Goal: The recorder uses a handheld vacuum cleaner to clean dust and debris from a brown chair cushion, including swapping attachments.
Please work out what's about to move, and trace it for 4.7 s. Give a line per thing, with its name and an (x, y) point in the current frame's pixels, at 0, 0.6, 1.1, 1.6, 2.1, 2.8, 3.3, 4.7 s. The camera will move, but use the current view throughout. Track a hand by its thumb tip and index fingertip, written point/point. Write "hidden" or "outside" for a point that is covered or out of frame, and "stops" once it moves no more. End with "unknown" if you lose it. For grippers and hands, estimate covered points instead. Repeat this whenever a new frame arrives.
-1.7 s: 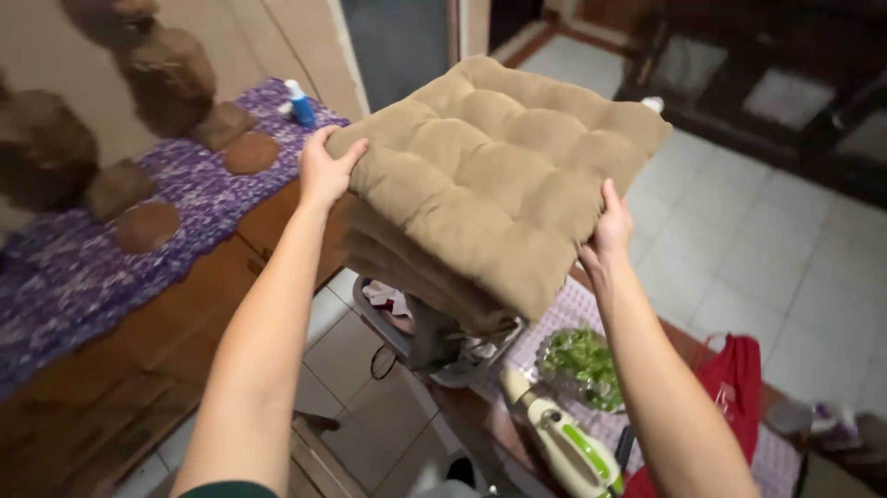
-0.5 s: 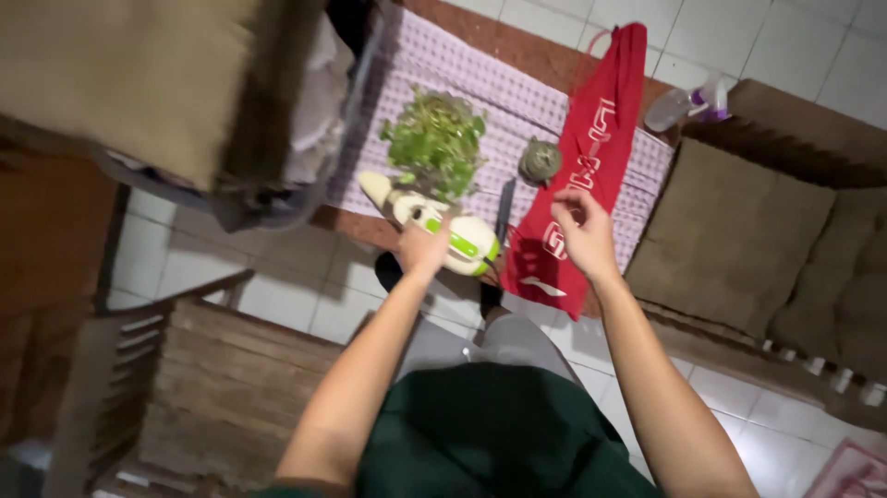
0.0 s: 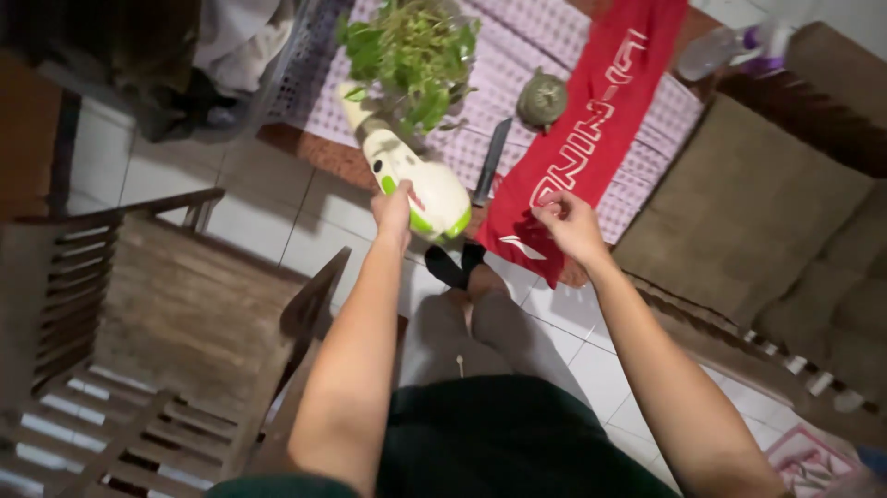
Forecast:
white and green handheld vacuum: (413, 177) (375, 256) (438, 232) (597, 278) (726, 358) (791, 423) (807, 427) (823, 445)
black crevice nozzle: (492, 160) (494, 159) (700, 162) outside outside outside outside outside
left hand: (407, 183)/(410, 188) (371, 305)/(368, 299) (387, 313)/(393, 287) (499, 339)/(514, 305) (637, 413)/(639, 390) (710, 497)/(713, 472) outside/(729, 478) outside/(751, 481)
right hand: (539, 211)/(541, 204) (474, 188)/(505, 179) (687, 172)/(656, 159) outside outside outside outside outside

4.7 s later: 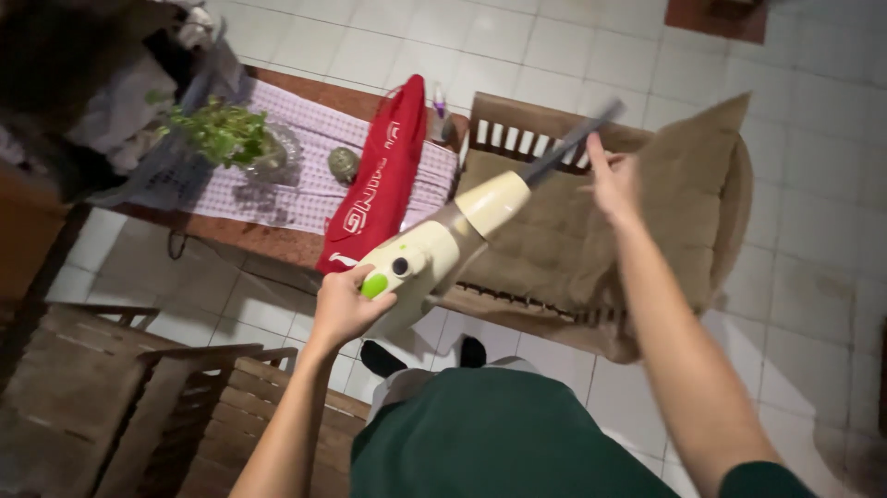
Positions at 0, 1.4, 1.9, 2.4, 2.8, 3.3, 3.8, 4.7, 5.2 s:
white and green handheld vacuum: (437, 249) (415, 193) (446, 171) (508, 180) (503, 206) (489, 222) (487, 203) (497, 144) (493, 155)
black crevice nozzle: (571, 144) (516, 85) (532, 70) (589, 50) (575, 79) (514, 85) (513, 79) (512, 46) (510, 56)
brown tufted cushion: (674, 210) (559, 151) (565, 166) (570, 151) stops
left hand: (391, 293)/(380, 277) (375, 228)/(373, 216) (419, 201)/(417, 194) (486, 181)/(490, 209) (490, 199)/(488, 233) (469, 192)/(472, 228) (489, 181)/(476, 175) (504, 108)/(490, 95) (497, 120)/(479, 108)
right hand: (593, 139)/(602, 156) (604, 134)/(623, 116) (609, 173)/(648, 159) (571, 82)/(565, 79) (545, 115)/(543, 123) (503, 190)/(495, 193) (506, 168)/(481, 182) (511, 117)/(485, 131) (508, 123)/(480, 138)

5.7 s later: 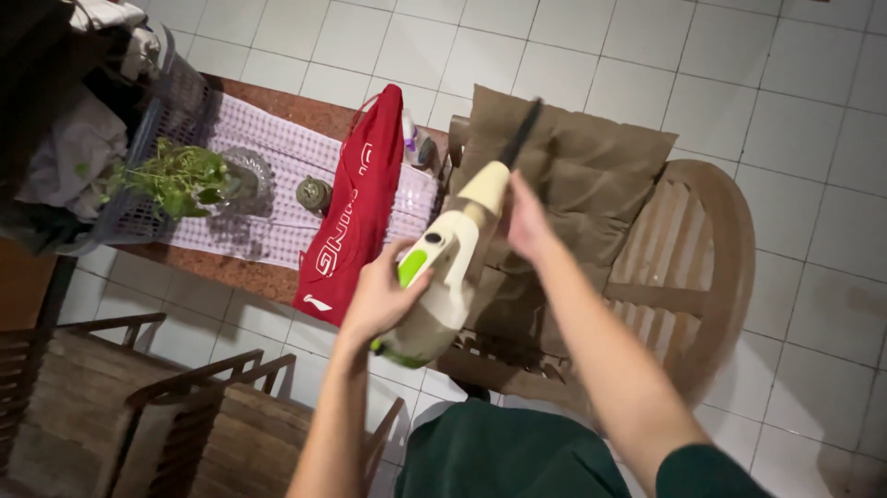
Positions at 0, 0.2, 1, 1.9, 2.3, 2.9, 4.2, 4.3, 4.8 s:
white and green handheld vacuum: (441, 266) (445, 287) (452, 301) (452, 312) (450, 289) (502, 248) (535, 239) (534, 240) (534, 255)
black crevice nozzle: (521, 133) (569, 172) (559, 170) (566, 180) (485, 116) (493, 115) (486, 124) (484, 126) (479, 143)
left hand: (430, 272)/(415, 241) (416, 321)/(410, 286) (428, 347)/(414, 319) (415, 357)/(415, 332) (423, 311)/(423, 305) (478, 229)/(472, 251) (501, 208)/(506, 231) (500, 210)/(505, 232) (502, 225)/(509, 249)
right hand: (514, 170)/(489, 178) (562, 149)/(541, 156) (549, 149)/(545, 174) (549, 156)/(554, 178) (513, 198)/(495, 212) (528, 202)/(499, 226) (520, 174)/(504, 206) (513, 182)/(504, 213) (512, 198)/(504, 231)

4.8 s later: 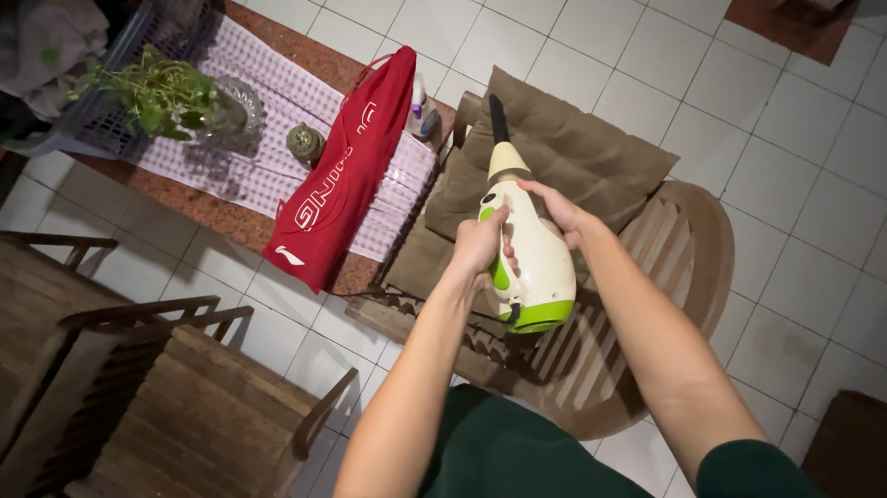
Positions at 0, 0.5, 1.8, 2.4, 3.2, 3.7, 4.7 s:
white and green handheld vacuum: (529, 242) (521, 260) (508, 288) (497, 300) (470, 328) (458, 352) (569, 261)
black crevice nozzle: (498, 119) (489, 143) (467, 184) (459, 196) (434, 231) (430, 247) (531, 148)
left hand: (505, 206)/(507, 231) (495, 226)/(498, 248) (485, 254)/(491, 274) (477, 266)/(480, 288) (451, 293)/(455, 313) (433, 319)/(439, 335) (541, 218)/(550, 240)
right hand: (518, 182)/(502, 213) (511, 202)/(497, 233) (494, 234)/(486, 266) (485, 246)/(477, 275) (460, 275)/(453, 305) (448, 297)/(436, 327) (573, 198)/(543, 234)

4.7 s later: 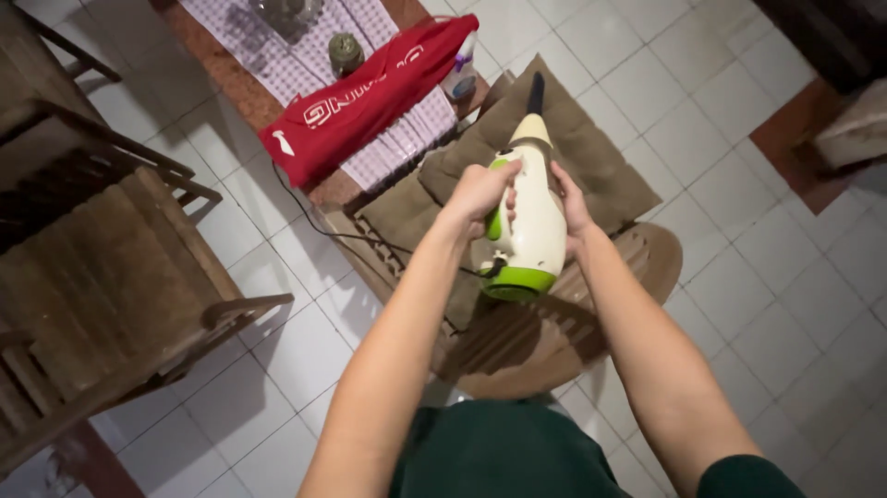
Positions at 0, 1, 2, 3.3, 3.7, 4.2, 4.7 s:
white and green handheld vacuum: (527, 214) (547, 213) (533, 229) (523, 243) (519, 252) stops
black crevice nozzle: (535, 94) (545, 96) (522, 122) (507, 139) (494, 153) (491, 157) (487, 158)
left hand: (518, 160)/(518, 185) (564, 178)/(551, 199) (539, 195)/(538, 222) (521, 207)/(521, 233) (510, 212)/(517, 238) stops
right hand: (553, 162)/(515, 186) (567, 181)/(538, 194) (551, 193)/(530, 226) (539, 202)/(522, 237) (528, 208)/(511, 242) stops

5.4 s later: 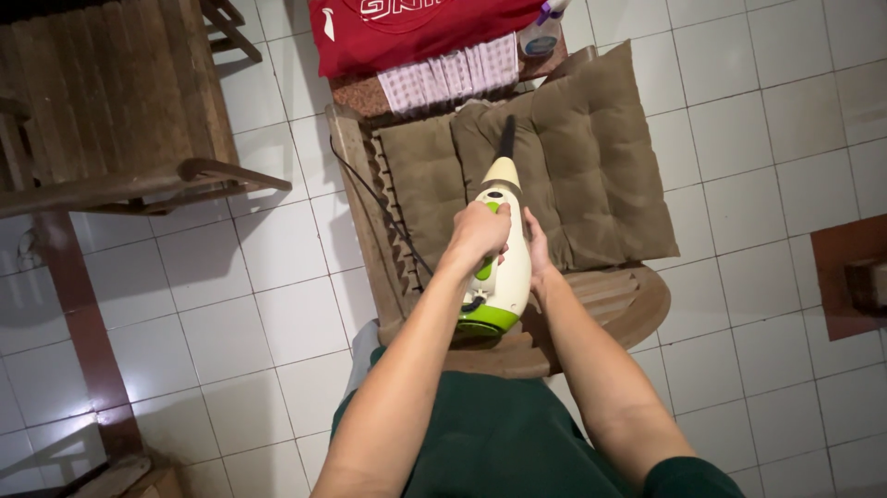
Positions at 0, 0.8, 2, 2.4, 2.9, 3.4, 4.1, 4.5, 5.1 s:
white and green handheld vacuum: (499, 250) (482, 255) (449, 275) (424, 271) (427, 275) (429, 273) (436, 265) (425, 267) (426, 262)
black crevice nozzle: (507, 136) (475, 146) (460, 170) (459, 168) (464, 169) (470, 169) (480, 167) (464, 167) (480, 159)
left hand: (509, 203)/(503, 231) (488, 202)/(485, 230) (447, 222)/(444, 252) (426, 219)/(414, 251) (430, 224)/(418, 256) (435, 225)/(421, 258) (453, 219)/(433, 236) (441, 221)/(419, 236) (441, 220)/(419, 232)
right hand: (527, 208)/(504, 230) (504, 209)/(488, 229) (477, 222)/(442, 246) (450, 212)/(415, 237) (450, 218)/(419, 242) (455, 218)/(422, 240) (469, 213)/(438, 238) (454, 215)/(426, 236) (458, 212)/(427, 225)

